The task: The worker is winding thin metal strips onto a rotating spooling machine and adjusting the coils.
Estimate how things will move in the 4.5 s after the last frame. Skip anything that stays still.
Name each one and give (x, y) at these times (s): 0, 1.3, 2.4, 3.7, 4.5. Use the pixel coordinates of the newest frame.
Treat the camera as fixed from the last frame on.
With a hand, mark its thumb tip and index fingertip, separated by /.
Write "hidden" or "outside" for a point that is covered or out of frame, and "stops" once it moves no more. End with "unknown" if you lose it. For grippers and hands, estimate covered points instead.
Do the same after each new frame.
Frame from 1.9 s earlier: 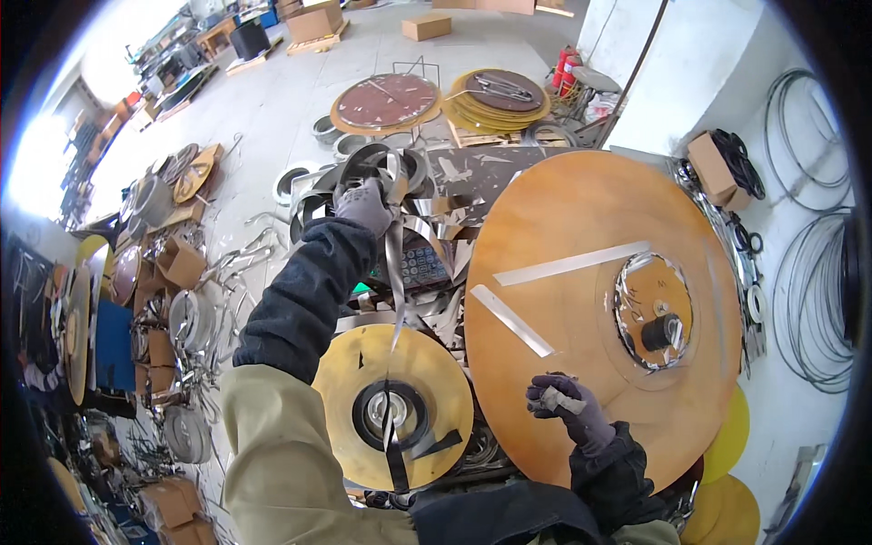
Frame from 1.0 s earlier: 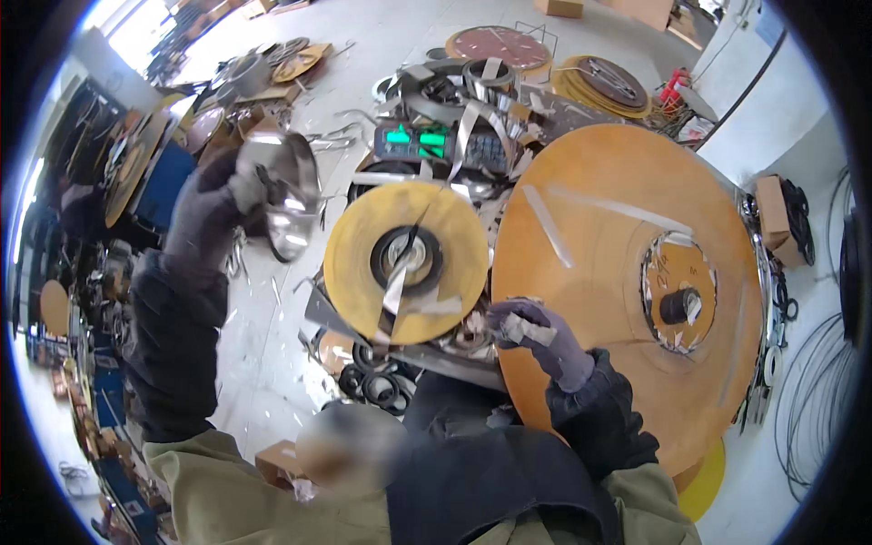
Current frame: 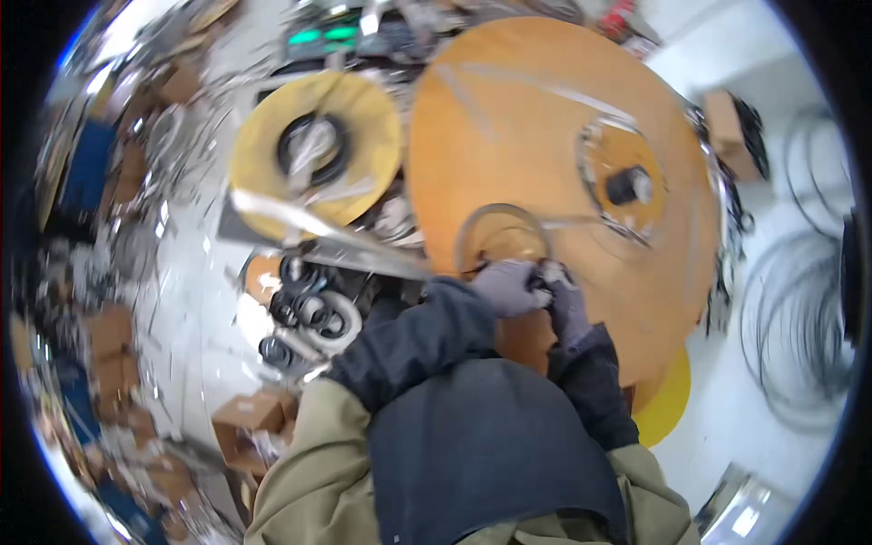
thin shiny metal coil: (503, 245) (492, 236) (489, 234) (506, 235) (518, 126)
loose metal strip: hidden (350, 252) (341, 248) (497, 201) (253, 236)
left hand: (538, 298)/(533, 283) (507, 264)/(510, 252) (501, 268)/(508, 250) (497, 221)/(502, 206) (253, 269)/(253, 255)
right hand: (548, 271)/(543, 265) (522, 263)/(516, 257) (521, 262)/(515, 253) (520, 250)/(521, 241) (527, 113)/(519, 108)

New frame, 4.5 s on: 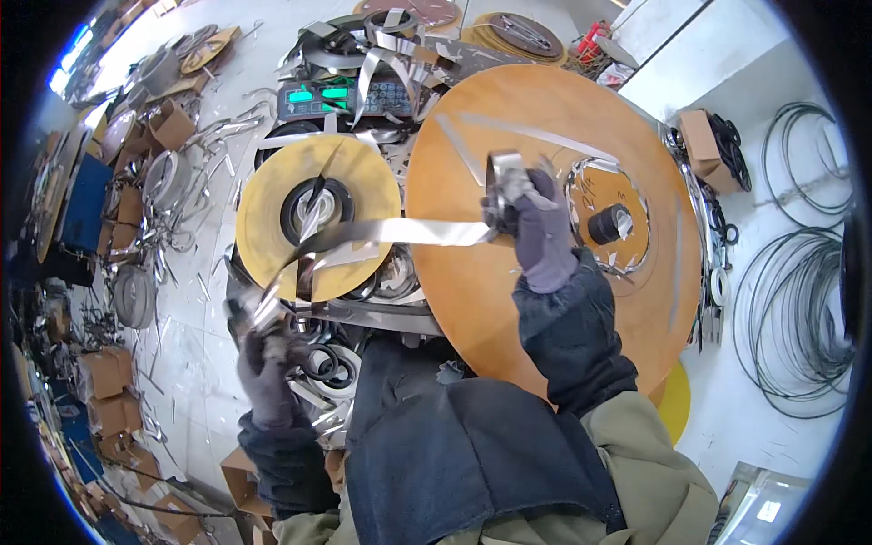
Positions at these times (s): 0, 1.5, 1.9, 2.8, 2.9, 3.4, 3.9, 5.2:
thin shiny metal coil: (504, 193) (357, 32) (355, 33) (359, 37) (356, 38) (356, 38) outside (451, 76)
loose metal strip: (270, 302) (243, 331) (243, 333) (264, 370) (274, 376) (326, 370) hidden hidden
left hand: (272, 333)/(270, 320) (252, 379)/(250, 372) (254, 375)/(252, 369) (288, 392)/(286, 391) (306, 395)/(304, 395) (333, 388)/(320, 381) (317, 305)/(296, 292) (252, 190)/(247, 189)
right hand: (512, 181)/(504, 175) (379, 59)/(376, 35) (377, 61)/(374, 38) (386, 52)/(379, 34) (386, 52)/(380, 35) (386, 49)/(384, 40) outside (450, 77)/(456, 74)

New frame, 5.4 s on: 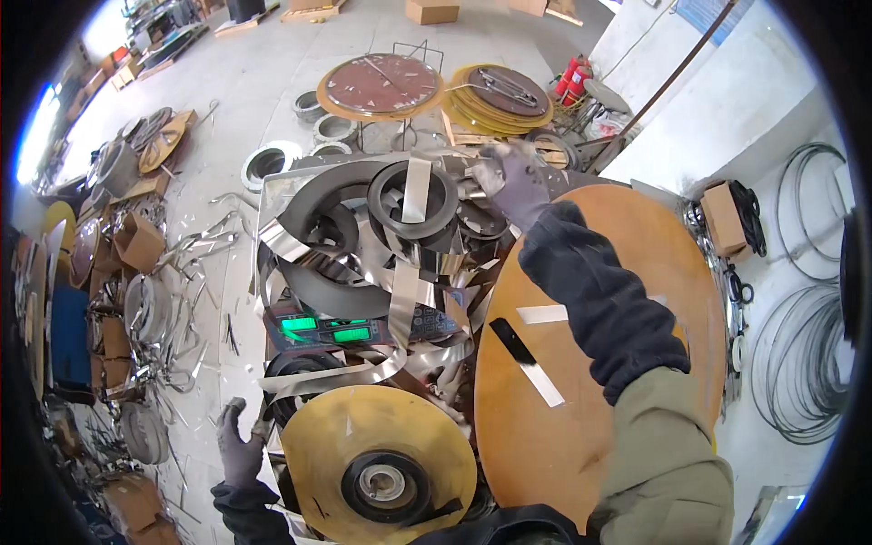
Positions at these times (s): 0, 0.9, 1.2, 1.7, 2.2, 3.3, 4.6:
small taped metal coil: (413, 199) (500, 200) (494, 201) (486, 203) stops
large metal strip coil: (343, 241) (343, 241) (343, 241) (366, 229) (351, 246) (357, 236) (358, 239)
left hand: (257, 423)/(241, 404) (260, 382)/(253, 364) (271, 293)/(256, 250) (301, 299)/(308, 286) (258, 290)/(253, 264) (318, 272)/(297, 271) (314, 265)/(291, 271)
right hand: (472, 180)/(480, 167) (492, 210)/(500, 197) (489, 223)/(492, 207) (351, 305)/(342, 243) (362, 300)/(347, 272) (305, 258)/(324, 249) (318, 259)/(330, 244)

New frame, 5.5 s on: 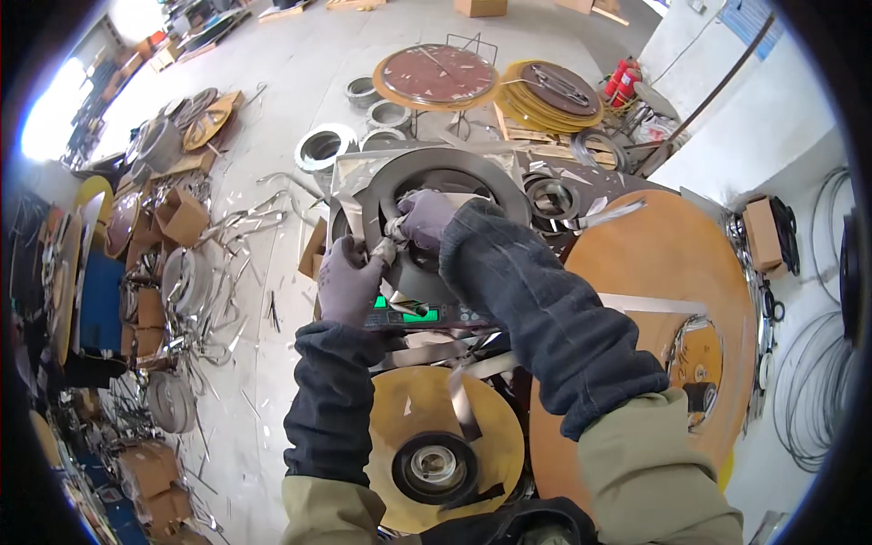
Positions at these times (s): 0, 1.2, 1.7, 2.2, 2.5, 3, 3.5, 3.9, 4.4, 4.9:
large metal strip coil: (443, 218) (484, 122) (554, 91) (679, 187) (646, 387) (605, 469) (682, 478) (613, 501) (412, 482) (416, 466)
black ring: (435, 467) (435, 467) (435, 467) (435, 467) (435, 467) (433, 459) (582, 473) stops
left hand: (384, 248)/(362, 249) (377, 248)/(344, 236) (500, 203)/(477, 176) (336, 317)/(299, 266) (404, 476)/(374, 455) (402, 452)/(372, 438) (556, 460)/(545, 438) (430, 471)/(399, 441) (367, 449)/(355, 434) (379, 456)/(342, 421)
right hand: (391, 232)/(400, 224) (520, 38)/(500, 45) outside/(612, 17) (771, 187)/(747, 158) (722, 371)/(693, 356) (652, 476)/(640, 467) (729, 488)/(707, 471) (648, 505)/(640, 473) (473, 446)/(438, 457) (503, 420)/(486, 414)

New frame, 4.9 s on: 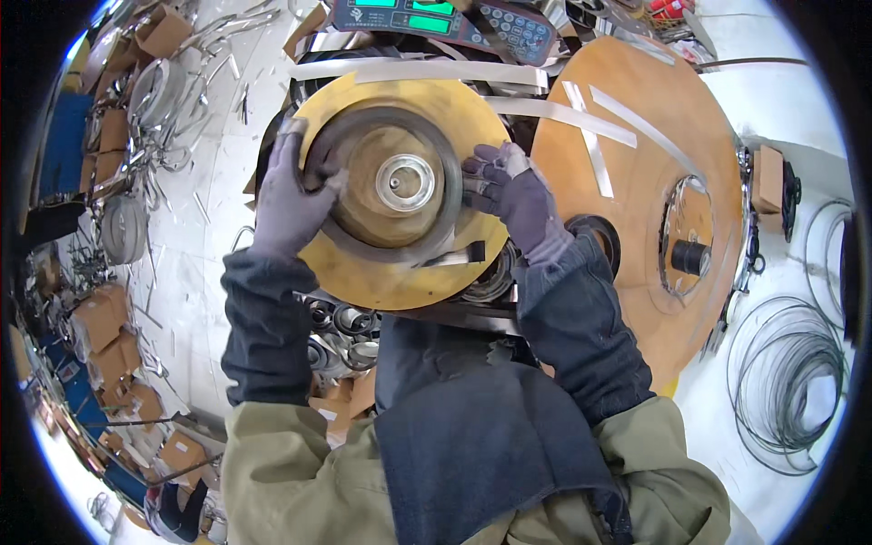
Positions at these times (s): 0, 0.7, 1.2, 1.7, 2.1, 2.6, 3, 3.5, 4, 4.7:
large metal strip coil: (383, 184) (372, 171) (381, 173) (379, 174) (376, 176) (406, 178) stops
black ring: (591, 247) (591, 247) (591, 247) (591, 247) (591, 247) (591, 247) (591, 247) (591, 247) (583, 257) (416, 191)
left hand: (335, 176)/(301, 123) (327, 160)/(301, 131) (350, 142)/(336, 80) (352, 151)/(340, 139) (328, 157)/(303, 125) (347, 172)/(330, 123) (356, 149)/(349, 117) (324, 136)/(304, 110) (390, 235)/(392, 211) (334, 222)/(325, 200)
right hand: (503, 148)/(479, 150) (476, 148)/(484, 120) (432, 157)/(463, 118) (419, 147)/(443, 116) (431, 167)/(450, 131) (449, 154)/(478, 112) (418, 263)/(430, 232) (396, 273)/(395, 218) (561, 301)/(576, 271) (430, 246)/(418, 229)

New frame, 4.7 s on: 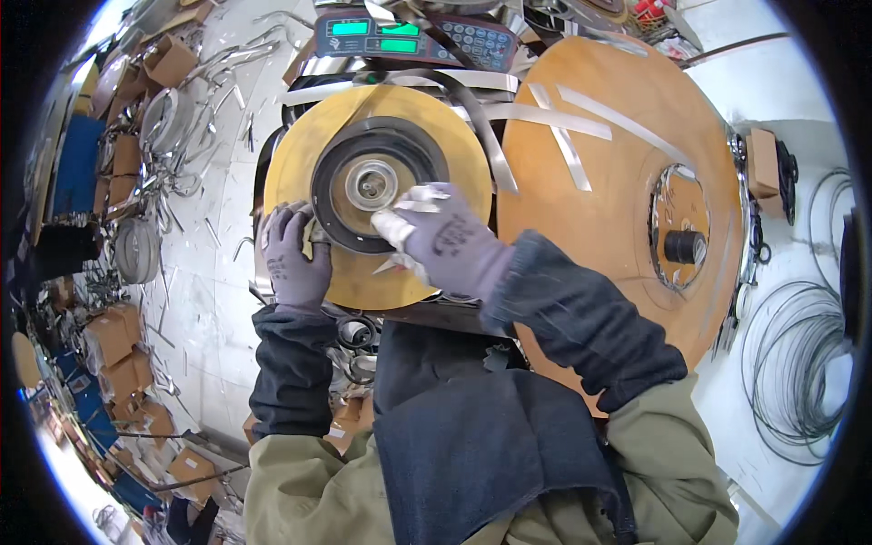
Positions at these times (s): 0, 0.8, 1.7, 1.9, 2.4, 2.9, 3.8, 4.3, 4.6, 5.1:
large metal strip coil: (380, 184) (380, 184) (406, 187) (469, 195) (473, 205) (507, 204) (536, 245) (536, 245) (535, 248) (372, 199)
black cylindrical weight: (684, 247) (684, 247) (684, 247) (684, 247) (684, 247) (684, 247) (690, 292) (741, 341) (741, 310) (741, 310)
yellow spool disc: (377, 196) (378, 199) (401, 197) stops
left hand: (320, 229)/(311, 210) (322, 222)/(300, 200) (490, 274)/(492, 243) (572, 288)/(574, 260) (586, 345)/(593, 331) (642, 155)/(646, 135) (669, 308)/(685, 265) (668, 354)/(682, 331) (643, 360)/(650, 334) (611, 261)/(607, 241)
right hand: (400, 243)/(389, 228) (425, 219)/(421, 196) (616, 138)/(607, 132) (745, 184)/(745, 180) (735, 208)/(734, 211) (715, 221)/(713, 224) (673, 352)/(687, 324) (740, 340)/(738, 342) (725, 319)/(728, 322) (695, 316)/(699, 312)

